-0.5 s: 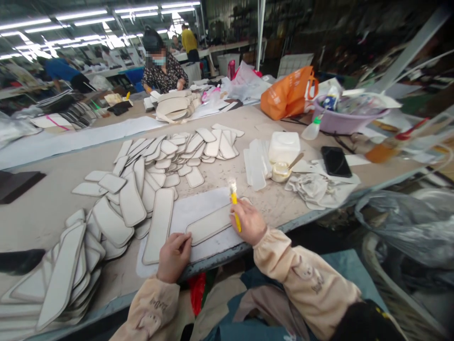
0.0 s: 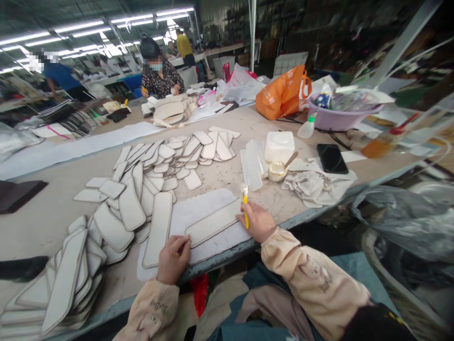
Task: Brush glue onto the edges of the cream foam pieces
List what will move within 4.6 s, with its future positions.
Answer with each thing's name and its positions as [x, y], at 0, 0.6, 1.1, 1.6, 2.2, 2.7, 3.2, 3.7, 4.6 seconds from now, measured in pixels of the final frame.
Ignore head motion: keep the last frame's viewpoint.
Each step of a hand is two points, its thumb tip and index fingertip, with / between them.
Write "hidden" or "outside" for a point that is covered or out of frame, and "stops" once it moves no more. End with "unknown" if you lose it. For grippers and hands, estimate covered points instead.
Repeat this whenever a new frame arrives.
yellow-handled glue brush: [245, 207] [247, 209] [248, 201] [248, 201] [237, 207] [240, 209] [242, 211] [241, 211] [268, 195]
long cream foam piece: [214, 224] [214, 224] [219, 221] [216, 221] [215, 223] [215, 223] [211, 228] [211, 227] [247, 235]
left hand: [189, 242]/[190, 239] [187, 235]/[188, 229] [199, 236]/[198, 227] [200, 237]/[199, 227] [200, 236]/[199, 228] [199, 235]/[198, 228] [240, 240]/[224, 220] [201, 251]/[196, 233] [230, 246]/[226, 243]
right hand: [237, 216]/[240, 213] [240, 216]/[243, 215] [244, 208]/[244, 207] [244, 208]/[244, 206] [234, 215]/[233, 216] [237, 219]/[237, 216] [238, 219]/[238, 215] [238, 219]/[237, 216] [254, 205]/[264, 199]

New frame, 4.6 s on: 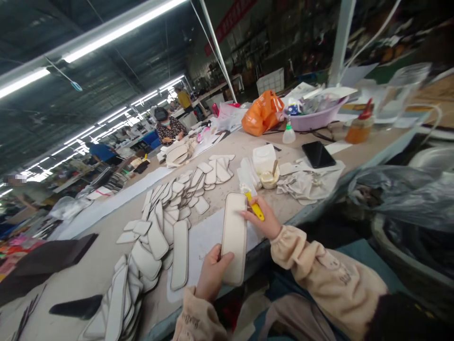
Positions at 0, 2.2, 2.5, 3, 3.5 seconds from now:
yellow-handled glue brush: [253, 204] [251, 206] [279, 184] [303, 180] [297, 179]
long cream foam piece: [234, 238] [106, 289] [106, 289] [106, 289] hidden
left hand: [233, 254]/[232, 252] [171, 252]/[169, 250] [245, 204]/[237, 199] [259, 229]/[258, 222] [245, 232]/[246, 231]
right hand: [243, 214]/[252, 207] [245, 213]/[250, 211] [271, 188]/[276, 187] [293, 177]/[290, 179] [295, 177]/[288, 179]

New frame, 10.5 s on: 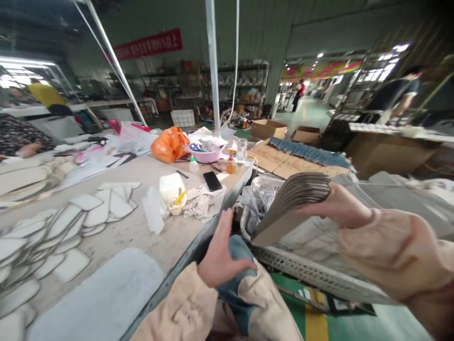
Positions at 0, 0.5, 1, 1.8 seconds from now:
stack of gray-beige panels: [291, 207] [158, 293] [80, 306] [124, 280]
left hand: [251, 266]/[228, 211] [141, 277]/[141, 258] outside [96, 317]/[85, 302]
right hand: [294, 211]/[291, 199] [154, 298]/[157, 239] [136, 274]/[114, 265] [152, 267]/[153, 241]

